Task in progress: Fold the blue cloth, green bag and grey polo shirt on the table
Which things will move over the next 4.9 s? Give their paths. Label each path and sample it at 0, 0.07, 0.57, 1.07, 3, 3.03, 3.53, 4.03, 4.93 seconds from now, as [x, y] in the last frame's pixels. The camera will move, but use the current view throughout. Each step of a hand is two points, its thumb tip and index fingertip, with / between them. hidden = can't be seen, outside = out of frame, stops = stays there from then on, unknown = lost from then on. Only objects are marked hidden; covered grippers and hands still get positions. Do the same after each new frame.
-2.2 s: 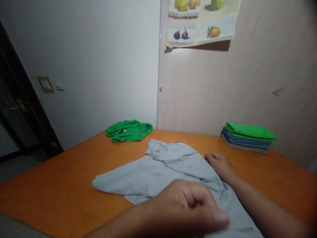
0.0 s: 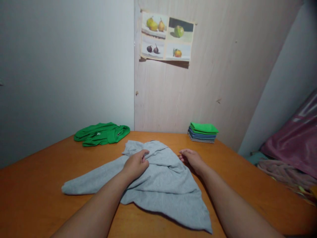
grey polo shirt: [156, 182] [156, 181] [152, 182] [148, 181] [150, 180] [150, 180] [152, 177] [156, 175] [158, 180]
left hand: [145, 161]/[149, 154] [145, 163]/[149, 155] [147, 155]/[149, 156] [140, 143]/[138, 144] [141, 147]/[137, 143] [141, 147]/[137, 143] [138, 146]/[133, 140] [139, 147]/[137, 143] [159, 166]/[159, 168]
right hand: [180, 152]/[180, 155] [179, 154]/[180, 157] [174, 158]/[173, 160] [172, 164]/[172, 164] [173, 166]/[172, 167] [173, 165]/[173, 167] [182, 152]/[181, 154] [184, 151]/[183, 152] [171, 160]/[172, 163]

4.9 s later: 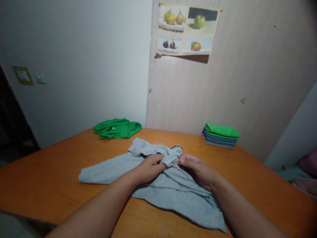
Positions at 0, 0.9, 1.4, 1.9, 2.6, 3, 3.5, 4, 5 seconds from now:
grey polo shirt: [166, 180] [162, 172] [165, 177] [154, 170] [154, 178] [168, 148] [180, 169] [180, 173] [177, 182]
left hand: [168, 166]/[168, 168] [157, 146]/[156, 149] [167, 167]/[168, 168] [153, 150]/[152, 150] [159, 160]/[157, 162] [147, 140]/[144, 141] [145, 144]/[143, 147] [172, 167]/[176, 163] [167, 168]/[172, 168]
right hand: [181, 161]/[182, 165] [191, 149]/[187, 149] [194, 146]/[188, 148] [199, 144]/[196, 146] [186, 159]/[189, 161] [220, 144]/[224, 143] [233, 143]/[233, 145] [184, 160]/[183, 149] [177, 165]/[178, 156]

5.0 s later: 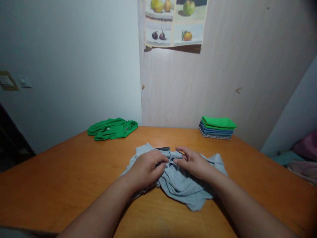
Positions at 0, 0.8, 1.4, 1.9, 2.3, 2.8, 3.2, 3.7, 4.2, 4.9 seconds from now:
grey polo shirt: [174, 177] [178, 180] [177, 179] [178, 180] stops
left hand: [164, 165]/[168, 165] [176, 161]/[173, 160] [175, 160]/[170, 159] [175, 160]/[172, 161] [172, 162]/[173, 162] [167, 157]/[168, 156] [170, 163]/[169, 161] [169, 163]/[168, 163] [172, 163]/[170, 164] [172, 163]/[171, 163]
right hand: [174, 161]/[174, 151] [178, 149]/[180, 159] [175, 157]/[177, 158] [175, 160]/[177, 160] [175, 158]/[177, 161] [174, 174]/[175, 175] [176, 164]/[177, 165] [177, 171]/[176, 171] [176, 163]/[177, 163] [175, 161]/[177, 163]

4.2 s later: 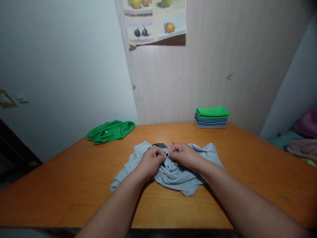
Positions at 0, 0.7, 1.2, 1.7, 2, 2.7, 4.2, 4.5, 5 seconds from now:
left hand: [166, 157]/[164, 158] [166, 157]/[165, 157] [165, 157]/[166, 159] [167, 158]/[169, 161] [164, 155]/[165, 154] [167, 155]/[163, 151] stops

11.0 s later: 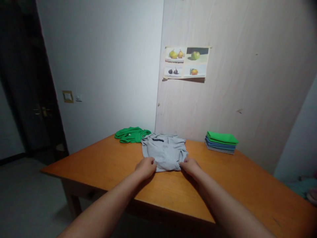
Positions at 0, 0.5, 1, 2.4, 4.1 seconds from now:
grey polo shirt: [165, 152] [166, 153] [164, 157] [164, 198] [177, 185]
left hand: [157, 165]/[153, 167] [131, 141]/[130, 142] [127, 160]/[124, 157] [117, 170]/[118, 167] [147, 190]/[146, 174]

